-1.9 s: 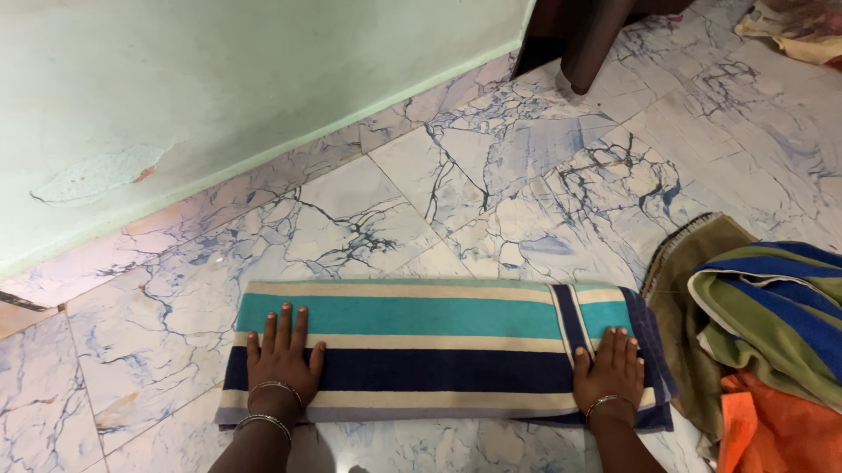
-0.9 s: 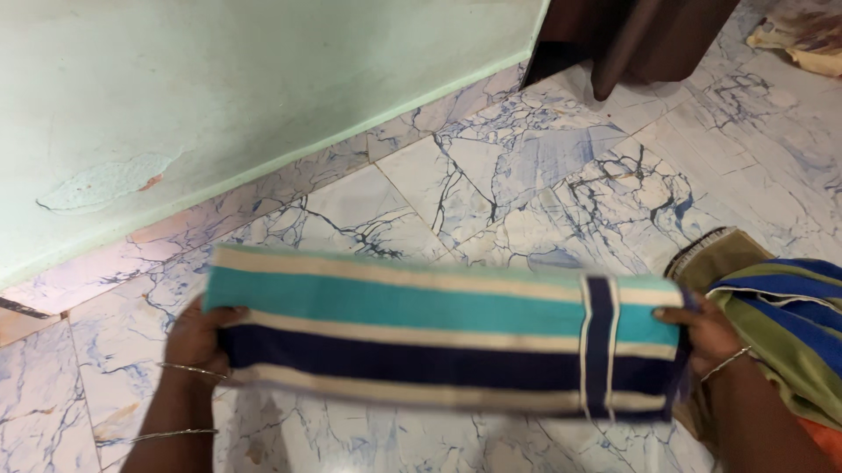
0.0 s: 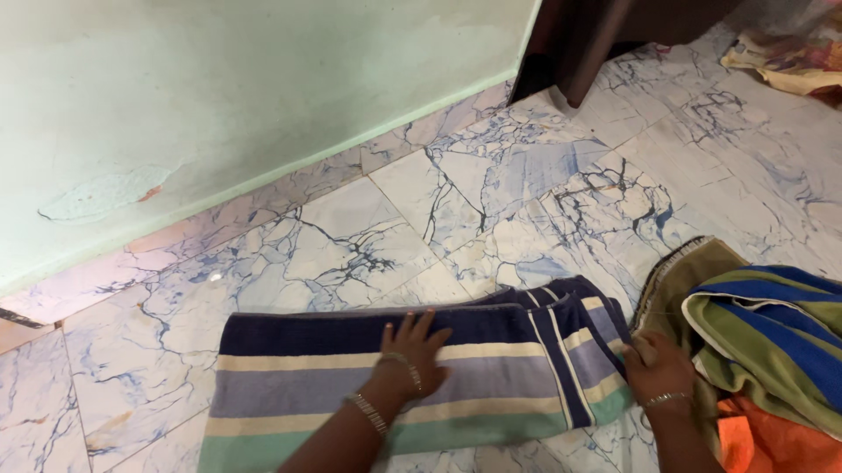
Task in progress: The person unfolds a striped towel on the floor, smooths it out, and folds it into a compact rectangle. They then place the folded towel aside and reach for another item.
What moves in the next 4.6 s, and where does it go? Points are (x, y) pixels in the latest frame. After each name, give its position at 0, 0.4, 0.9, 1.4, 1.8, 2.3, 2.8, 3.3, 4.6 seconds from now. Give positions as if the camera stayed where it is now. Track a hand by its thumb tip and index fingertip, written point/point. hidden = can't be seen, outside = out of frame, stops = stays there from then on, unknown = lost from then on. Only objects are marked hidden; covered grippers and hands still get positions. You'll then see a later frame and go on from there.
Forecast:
left hand: (448, 373)/(445, 328) (478, 391)/(453, 330) (478, 384)/(454, 331) (476, 387)/(455, 331) (479, 386)/(456, 328) (483, 392)/(454, 326) (471, 392)/(452, 329) (346, 343)/(328, 308) (266, 369)/(248, 337)
right hand: (623, 351)/(636, 339) (583, 330)/(596, 324) (594, 331)/(608, 327) (615, 382)/(626, 377) (637, 325)/(644, 325) (612, 317)/(626, 308) (460, 378)/(461, 340) (557, 352)/(568, 323) (562, 356)/(569, 325)

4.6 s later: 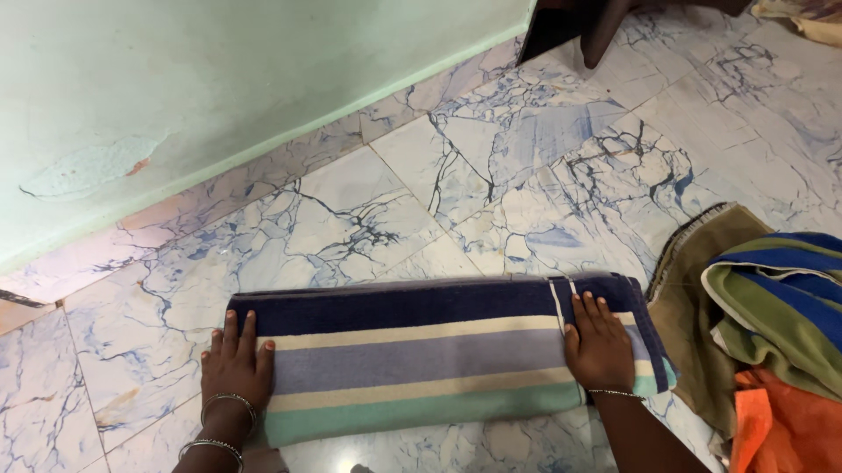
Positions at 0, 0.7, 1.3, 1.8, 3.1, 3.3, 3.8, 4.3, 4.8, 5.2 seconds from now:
teal and navy striped towel: (443, 356) (433, 353) (432, 360) (392, 360) (364, 366) (362, 364) (416, 357) (492, 346) (493, 343) (495, 335)
left hand: (268, 343)/(249, 312) (428, 337)/(423, 285) (525, 387)/(510, 331) (445, 301)/(463, 309) (469, 341)/(471, 300) (426, 317)/(419, 279) (447, 312)/(425, 271) (431, 322)/(419, 283) (434, 324)/(423, 285) (489, 289)/(495, 293)
right hand: (570, 327)/(577, 296) (645, 353)/(678, 360) (606, 363)/(603, 365) (498, 376)/(504, 354) (434, 460)/(422, 397) (472, 376)/(471, 355) (546, 336)/(561, 313) (521, 348)/(544, 296) (565, 334)/(566, 292) (524, 342)/(535, 294)

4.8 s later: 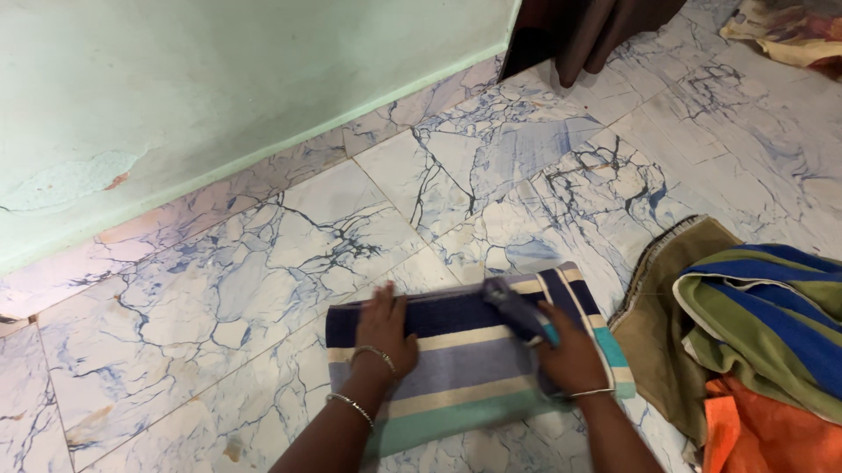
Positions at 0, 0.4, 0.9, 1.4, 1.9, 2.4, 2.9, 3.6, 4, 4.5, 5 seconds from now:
teal and navy striped towel: (474, 355) (473, 346) (436, 367) (431, 366) (430, 363) (433, 368) (432, 366) (436, 363) (433, 368) (439, 367) (440, 365)
left hand: (415, 336)/(405, 298) (467, 301)/(474, 305) (361, 363)/(359, 338) (344, 373)/(315, 338) (452, 400)/(429, 338) (366, 330)/(335, 296) (428, 370)/(398, 325) (392, 352)/(354, 312) stops
right hand: (543, 344)/(545, 303) (500, 354)/(511, 306) (493, 349)/(493, 324) (484, 366)/(488, 329) (481, 366)/(484, 325) (484, 363)/(496, 324) (487, 363)/(499, 324) (388, 372)/(400, 327) (486, 318)/(501, 285) (551, 330)/(575, 313) (429, 389)/(443, 341)

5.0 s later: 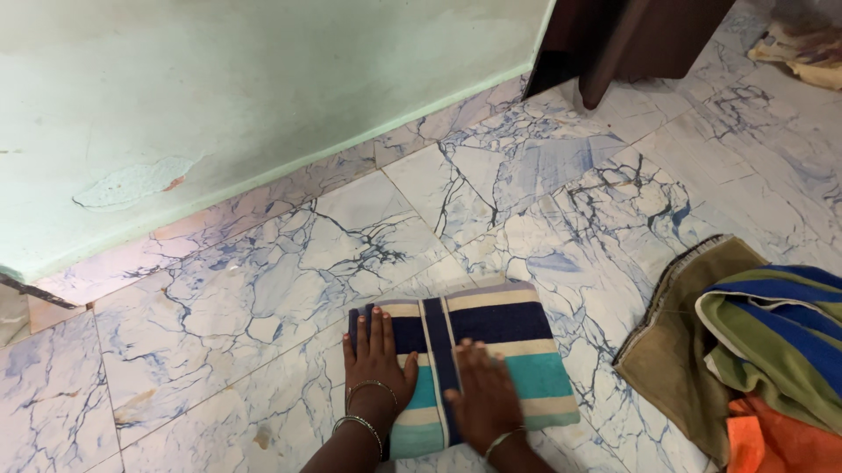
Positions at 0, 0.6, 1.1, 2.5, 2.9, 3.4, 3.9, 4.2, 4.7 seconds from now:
teal and navy striped towel: (459, 369) (455, 371) (459, 369) (466, 321) (465, 347) (465, 364) (467, 367) (472, 365) (469, 360)
left hand: (411, 354)/(381, 314) (411, 355)/(383, 315) (412, 354)/(381, 314) (365, 348)/(374, 326) (401, 371)/(362, 334) (452, 371)/(453, 323) (389, 341)/(360, 311) (397, 342)/(378, 327) (397, 389)/(375, 382)
right hand: (447, 392)/(462, 345) (533, 352)/(559, 329) (442, 335)/(455, 300) (575, 334)/(575, 320) (542, 377)/(556, 341) (459, 364)/(461, 327) (480, 361)/(497, 323) (406, 423)/(417, 358) (475, 353)/(469, 343)

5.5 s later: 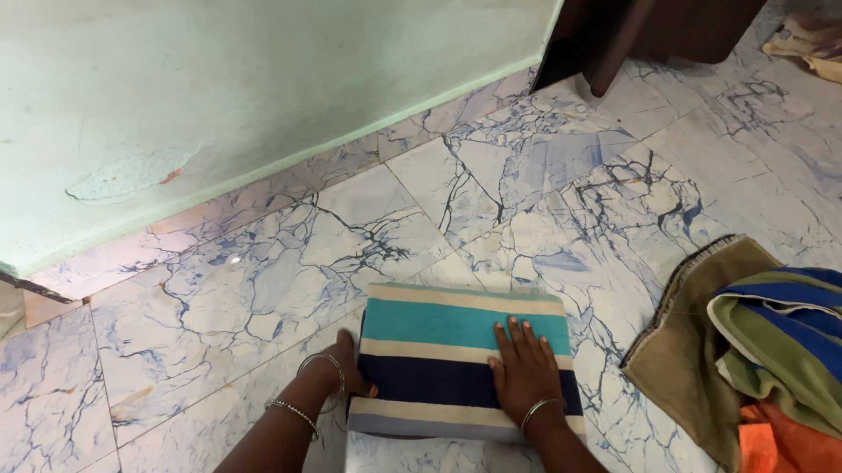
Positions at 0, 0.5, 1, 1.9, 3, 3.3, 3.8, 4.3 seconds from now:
left hand: (377, 380)/(345, 330) (479, 360)/(465, 313) (426, 331)/(392, 291) (424, 332)/(402, 293) (415, 331)/(395, 294) (366, 318)/(330, 294) (496, 397)/(481, 344) (439, 348)/(412, 310)
right hand: (493, 356)/(499, 320) (494, 357)/(500, 322) (492, 356)/(499, 324) (540, 312)/(561, 298) (514, 374)/(531, 332) (521, 379)/(535, 339) stops

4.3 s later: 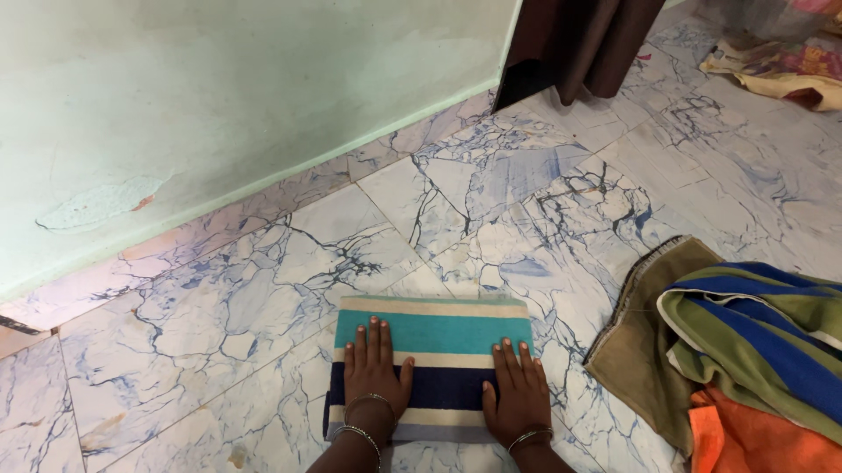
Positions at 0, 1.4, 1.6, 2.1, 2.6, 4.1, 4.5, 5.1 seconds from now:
left hand: (409, 358)/(382, 322) (408, 362)/(384, 324) (455, 389)/(434, 344) (429, 352)/(405, 312) (392, 349)/(359, 310) (388, 372)/(375, 326) stops
right hand: (489, 384)/(498, 346) (513, 360)/(534, 330) (519, 365)/(526, 335) (523, 363)/(531, 336) (524, 363)/(532, 337) (484, 346)/(507, 315) (394, 360)/(400, 322) (505, 351)/(533, 324)

